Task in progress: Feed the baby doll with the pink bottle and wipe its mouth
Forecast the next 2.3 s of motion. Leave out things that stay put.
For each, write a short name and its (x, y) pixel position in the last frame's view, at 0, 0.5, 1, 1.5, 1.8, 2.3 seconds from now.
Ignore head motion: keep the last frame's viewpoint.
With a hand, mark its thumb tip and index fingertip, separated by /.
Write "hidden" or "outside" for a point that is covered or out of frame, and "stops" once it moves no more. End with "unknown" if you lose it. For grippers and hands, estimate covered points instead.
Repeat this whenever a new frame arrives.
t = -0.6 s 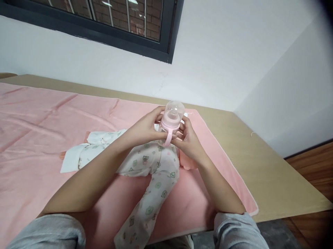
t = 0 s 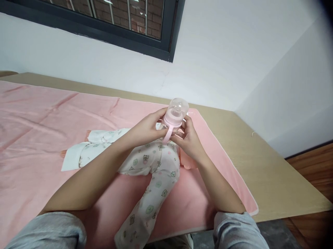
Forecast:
pink baby bottle: (172, 124) (167, 124) (154, 108) (121, 108) (118, 114) (118, 116)
clear bottle cap: (177, 109) (182, 119) (207, 108) (205, 133) stops
left hand: (173, 132)/(181, 115) (164, 128)/(176, 110) (150, 116)/(156, 94) (128, 112)/(120, 100) (122, 118)/(117, 106) (123, 123)/(116, 107)
right hand: (167, 136)/(177, 112) (181, 130)/(192, 105) (206, 114)/(216, 102) (204, 132)/(207, 127) (204, 130)/(210, 127) (207, 129)/(211, 128)

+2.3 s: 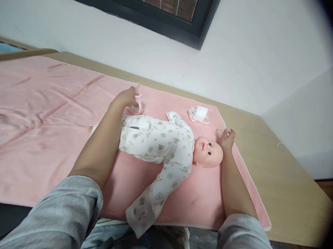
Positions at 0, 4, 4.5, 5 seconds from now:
pink baby bottle: (137, 102) hidden (138, 99) (150, 98)
right hand: (226, 129)/(230, 129) (169, 129)/(171, 125) (174, 132)/(179, 132) (183, 122)/(188, 126)

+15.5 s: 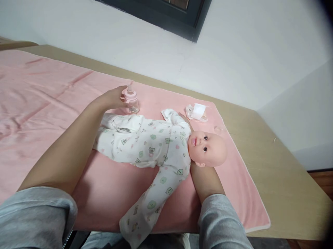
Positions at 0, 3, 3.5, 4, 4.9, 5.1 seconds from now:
white wipe: (198, 111) (198, 111) (198, 111) (198, 111) (207, 125) (203, 132)

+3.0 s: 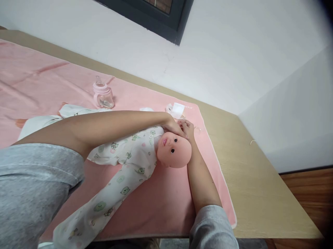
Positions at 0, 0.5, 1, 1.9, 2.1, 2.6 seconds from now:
white wipe: (177, 110) (177, 110) (177, 110) (173, 121) (167, 128) (163, 127)

